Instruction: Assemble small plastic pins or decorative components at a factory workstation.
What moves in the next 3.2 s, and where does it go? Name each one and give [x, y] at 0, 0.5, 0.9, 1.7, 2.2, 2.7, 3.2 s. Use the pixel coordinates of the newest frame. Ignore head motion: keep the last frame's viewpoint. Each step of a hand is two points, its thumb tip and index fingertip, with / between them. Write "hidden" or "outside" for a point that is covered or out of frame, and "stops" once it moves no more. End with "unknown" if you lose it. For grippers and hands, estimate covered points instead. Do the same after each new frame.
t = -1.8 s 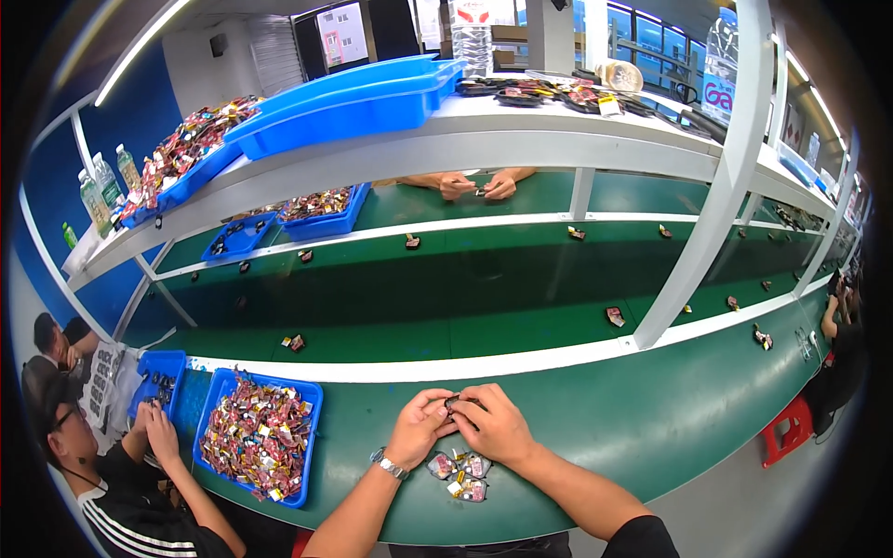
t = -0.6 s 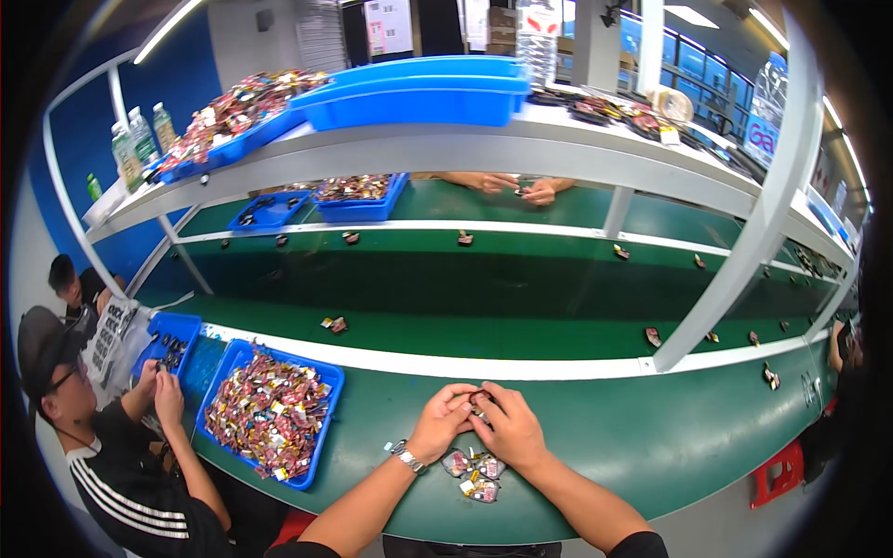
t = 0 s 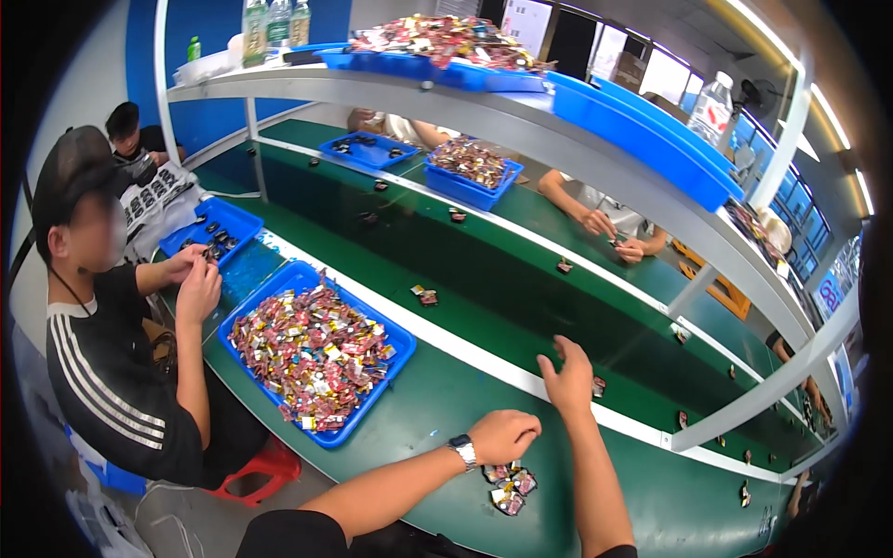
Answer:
black plastic shell with red circuit board: [426, 296] [432, 305] [575, 385] [568, 445] [559, 431] [560, 434] [565, 438]
left hand: [532, 433]/[536, 430] [540, 447]/[545, 434] [540, 446]/[532, 444] [516, 424]/[520, 430] [515, 424]/[525, 408] [513, 431]/[527, 419] [512, 435]/[526, 420]
right hand: [543, 360]/[559, 340] [437, 312]/[453, 297] [561, 390]/[579, 370] [540, 449]/[549, 417] [529, 439]/[534, 428] [530, 443]/[533, 435] [528, 446]/[527, 438]

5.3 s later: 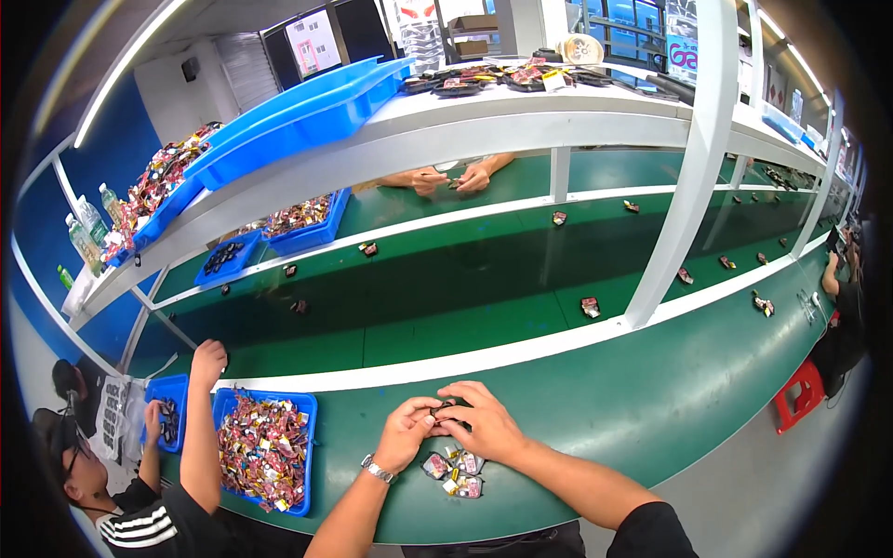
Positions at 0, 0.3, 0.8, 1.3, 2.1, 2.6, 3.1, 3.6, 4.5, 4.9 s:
black plastic shell with red circuit board: [444, 413] [447, 411] [441, 407] [438, 413] [434, 413] [457, 359] [492, 334] stops
black plastic shell with red circuit board: [472, 463] [472, 463] [472, 463] [472, 463] [472, 463] [472, 463] [472, 463] [458, 439] [448, 416] [449, 414]
left hand: [431, 417]/[438, 402] [433, 418]/[440, 402] [431, 413]/[436, 399] [433, 413]/[441, 396] [440, 412]/[448, 396] [419, 397]/[422, 383] [420, 400]/[426, 394] [450, 420]/[460, 406] [445, 421]/[450, 401] [444, 422]/[451, 402]
right hand: [447, 425]/[439, 412] [449, 425]/[441, 415] [445, 426]/[436, 413] [451, 418]/[446, 410] [453, 415]/[449, 407] [469, 358]/[468, 342] [482, 442]/[486, 431] [466, 429]/[461, 424] [462, 426]/[459, 417] [458, 424]/[455, 418]

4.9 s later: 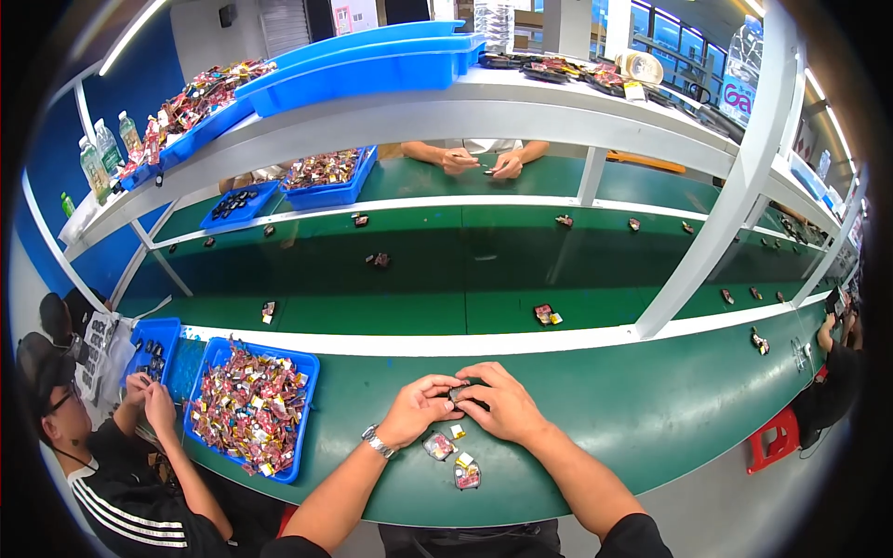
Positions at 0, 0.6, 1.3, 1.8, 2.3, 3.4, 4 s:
right hand: [465, 406]/[463, 399] [461, 404]/[458, 397] [457, 405]/[453, 396] [458, 405]/[452, 395] [457, 400]/[452, 387] [457, 398]/[454, 390] [456, 386]/[456, 375]

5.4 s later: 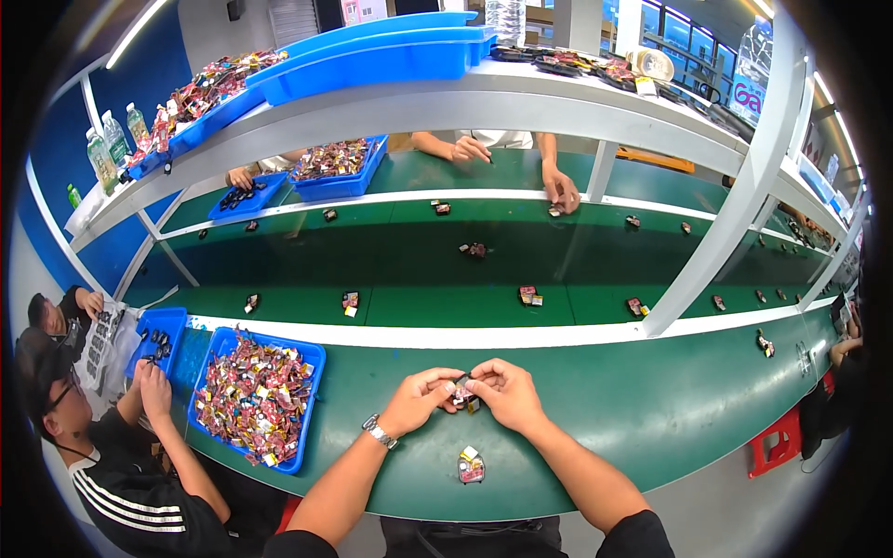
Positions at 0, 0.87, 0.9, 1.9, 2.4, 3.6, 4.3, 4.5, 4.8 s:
right hand: [470, 382]/[473, 377] [473, 400]/[467, 390] [473, 402]/[467, 392] [463, 397]/[461, 389] [461, 400]/[457, 389] [462, 395]/[461, 383] stops

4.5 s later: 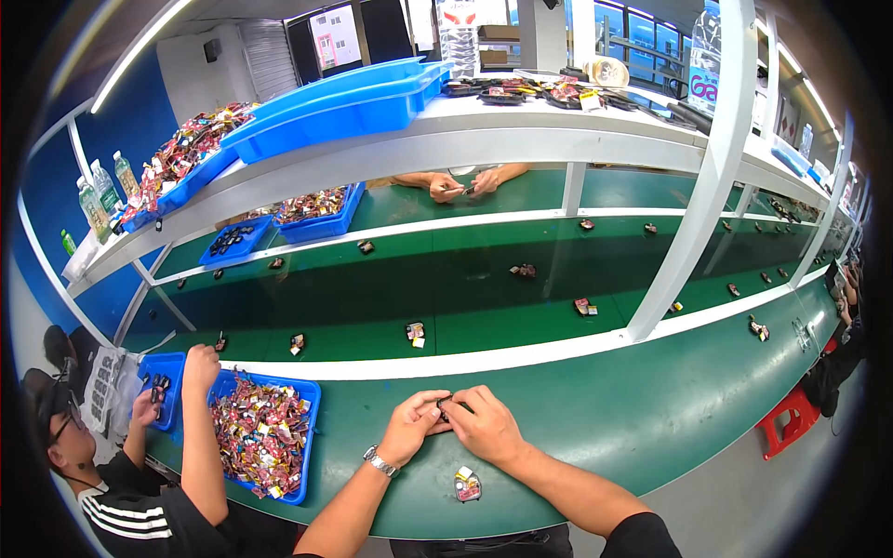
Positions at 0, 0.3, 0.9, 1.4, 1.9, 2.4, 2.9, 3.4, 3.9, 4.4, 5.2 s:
black plastic shell with red circuit board: [445, 409] [449, 407] [465, 340] [576, 323] stops
black plastic shell with red circuit board: [523, 271] [523, 271] [523, 271] [544, 268] [462, 372] [436, 432] [443, 413] [458, 415] stops
right hand: [453, 414]/[449, 407] [453, 417]/[450, 405] [468, 346]/[470, 330] [546, 286]/[556, 260] [490, 387]/[475, 339] [468, 431]/[447, 406] [462, 422]/[458, 416] [460, 424]/[455, 416] [453, 422]/[449, 413] [452, 423]/[445, 413] [457, 417]/[454, 407]

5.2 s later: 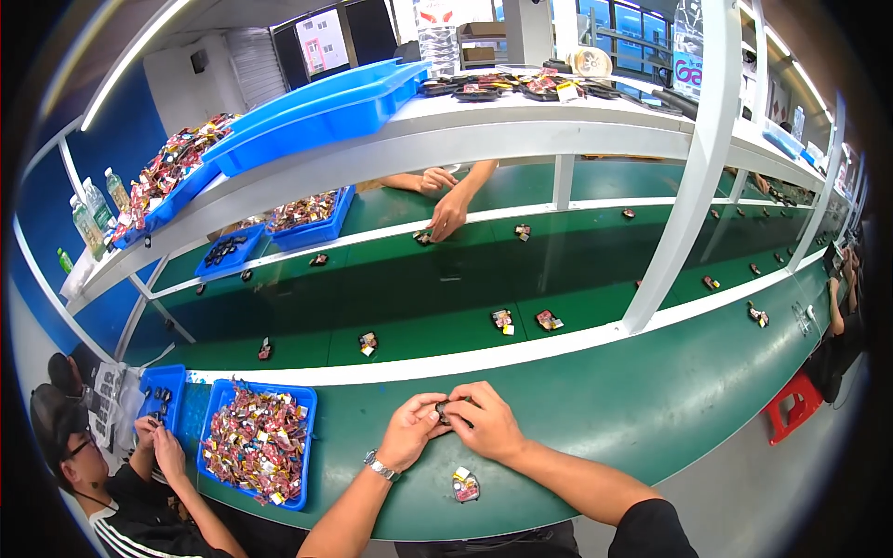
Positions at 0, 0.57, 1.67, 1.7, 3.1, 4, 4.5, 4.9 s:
black plastic shell with red circuit board: [445, 412] [439, 412] [473, 340] stops
black plastic shell with red circuit board: [502, 321] [502, 321] [529, 314] [530, 313] [438, 413] stops
right hand: [452, 418]/[448, 408] [451, 417]/[450, 410] [523, 320]/[544, 301] [526, 321]/[545, 302] [456, 424]/[452, 417] [454, 423]/[452, 416] [450, 425]/[445, 415] [449, 422]/[440, 413]

